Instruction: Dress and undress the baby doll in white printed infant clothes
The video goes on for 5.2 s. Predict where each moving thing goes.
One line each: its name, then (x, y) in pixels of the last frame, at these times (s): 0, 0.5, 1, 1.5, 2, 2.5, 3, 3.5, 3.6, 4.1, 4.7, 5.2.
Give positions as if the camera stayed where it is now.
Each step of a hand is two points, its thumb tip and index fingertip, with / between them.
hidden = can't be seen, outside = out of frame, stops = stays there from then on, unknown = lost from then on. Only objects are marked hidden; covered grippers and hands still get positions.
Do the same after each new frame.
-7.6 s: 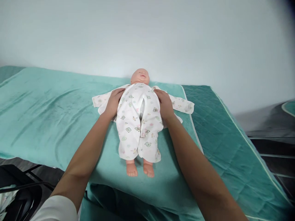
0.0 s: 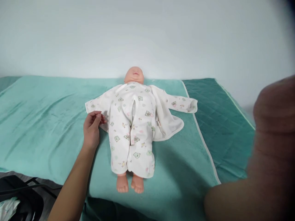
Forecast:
white printed baby shirt: (138, 104) (138, 104) (137, 105) (135, 106) (131, 104) (133, 107) (132, 104) stops
left hand: (102, 115)/(101, 113) (102, 115)/(102, 115) (102, 116)/(103, 115) (101, 111)/(98, 111) (119, 112)/(113, 118) (128, 80)/(133, 80) (130, 80)/(129, 85) (129, 82)/(129, 84) (129, 83)/(128, 86) (131, 81)/(132, 83) (132, 84)/(132, 83) (130, 83)/(127, 83)

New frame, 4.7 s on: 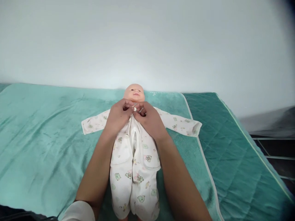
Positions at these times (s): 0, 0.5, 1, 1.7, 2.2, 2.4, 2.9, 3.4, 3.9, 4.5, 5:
left hand: (134, 108)/(134, 106) (133, 109)/(129, 107) (130, 111)/(135, 108) (132, 125)/(131, 126) (136, 124)/(137, 125) (135, 123)/(135, 123) (135, 125)/(133, 125) (137, 127)/(132, 124) (131, 144)/(129, 143) (134, 143)/(131, 143) (133, 143)/(132, 143)
right hand: (135, 112)/(135, 110) (135, 113)/(134, 109) (136, 114)/(134, 116) (138, 127)/(143, 129) (143, 124)/(142, 125) (141, 124)/(139, 123) (133, 129)/(135, 124) (131, 135)/(134, 124) (140, 146)/(146, 153) (135, 140)/(141, 150) (135, 142)/(140, 152)

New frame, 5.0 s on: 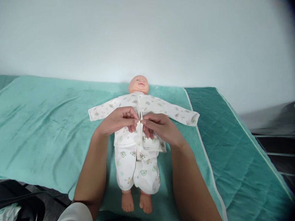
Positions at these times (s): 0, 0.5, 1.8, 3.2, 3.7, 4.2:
left hand: (138, 122)/(138, 122) (140, 123)/(138, 124) (128, 137)/(128, 138) (93, 140)/(90, 132) (82, 117)/(84, 108) (120, 126)/(123, 122)
right hand: (140, 121)/(144, 131) (139, 124)/(142, 126) (146, 132)/(149, 134) (183, 151)/(184, 143) (200, 124)/(197, 119) (157, 126)/(157, 120)

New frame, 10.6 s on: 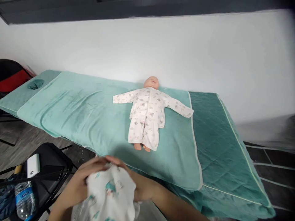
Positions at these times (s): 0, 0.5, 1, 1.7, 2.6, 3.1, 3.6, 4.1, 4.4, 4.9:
white garment with teal prints: (110, 195) (213, 135) (208, 146) stops
left hand: (105, 181)/(108, 167) (146, 128)/(148, 121) (142, 93)/(144, 90) (150, 89)/(155, 88) (151, 98)/(152, 96) (149, 102)/(150, 102) (151, 105)/(150, 106) (150, 104)/(149, 106) (149, 104)/(151, 105) (139, 92)/(137, 96)
right hand: (116, 216)/(108, 156) (214, 135)/(225, 122) (181, 119)/(183, 108) (155, 92)/(154, 86) (157, 97)/(154, 97) (151, 102)/(152, 100) (156, 104)/(158, 102) (153, 105)/(152, 106) (153, 104)/(152, 106) (170, 101)/(171, 103)

